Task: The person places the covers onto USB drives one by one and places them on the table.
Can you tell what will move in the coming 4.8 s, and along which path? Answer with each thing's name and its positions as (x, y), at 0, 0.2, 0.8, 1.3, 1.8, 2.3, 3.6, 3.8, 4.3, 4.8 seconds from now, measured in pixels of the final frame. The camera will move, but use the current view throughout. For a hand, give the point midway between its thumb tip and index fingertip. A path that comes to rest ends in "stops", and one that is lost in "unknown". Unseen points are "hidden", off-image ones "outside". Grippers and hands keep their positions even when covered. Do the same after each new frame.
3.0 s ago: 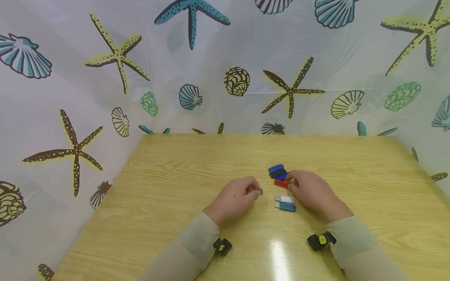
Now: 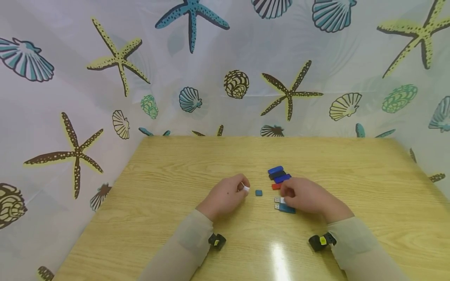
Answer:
white USB cap: (246, 189) (246, 189) (247, 189) (248, 190) (251, 192) (255, 193) (256, 192) (256, 193) (257, 193) (262, 186)
white USB drive: (283, 200) (282, 200) (284, 199) (278, 195) (272, 194) (269, 195) (266, 194) (265, 195) (265, 194) (271, 186)
left hand: (249, 186) (248, 186) (249, 188) (250, 189) (254, 190) (256, 193) (258, 192) (258, 193) (260, 193) (255, 187)
right hand: (280, 195) (281, 196) (283, 196) (277, 194) (271, 193) (268, 194) (265, 192) (264, 193) (264, 193) (269, 184)

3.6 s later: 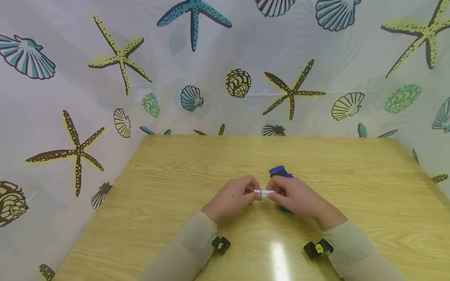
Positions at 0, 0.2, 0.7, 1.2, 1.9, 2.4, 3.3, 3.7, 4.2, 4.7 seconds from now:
white USB cap: (257, 192) (257, 193) (259, 192) (264, 186) (274, 191) stops
white USB drive: (267, 194) (267, 194) (267, 193) (272, 186) (280, 191) (281, 194) stops
teal USB cap: (260, 192) (260, 192) (260, 192) (260, 192) (260, 192) (260, 192) hidden hidden (248, 203) (248, 205)
left hand: (259, 192) (259, 193) (261, 193) (257, 187) (256, 189) (257, 189) (259, 198) (252, 203) (251, 203) (248, 201)
right hand: (266, 192) (266, 193) (266, 193) (271, 184) (281, 187) (283, 184) (281, 186) stops

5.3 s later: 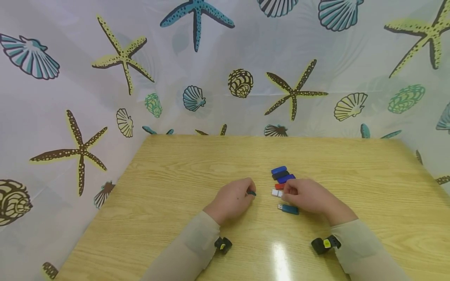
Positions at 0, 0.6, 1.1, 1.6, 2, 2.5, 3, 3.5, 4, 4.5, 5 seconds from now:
teal USB cap: (252, 193) (251, 190) (253, 191) (253, 190) (255, 191) (258, 193) (259, 194) stops
teal USB drive: (289, 209) (288, 209) (285, 210) (279, 201) (275, 197) (270, 196) (270, 197) stops
left hand: (254, 191) (253, 189) (255, 190) (256, 190) (257, 190) (260, 192) (261, 193) stops
right hand: (282, 193) (287, 204) (289, 207) (281, 201) (277, 196) (273, 195) (272, 195) stops

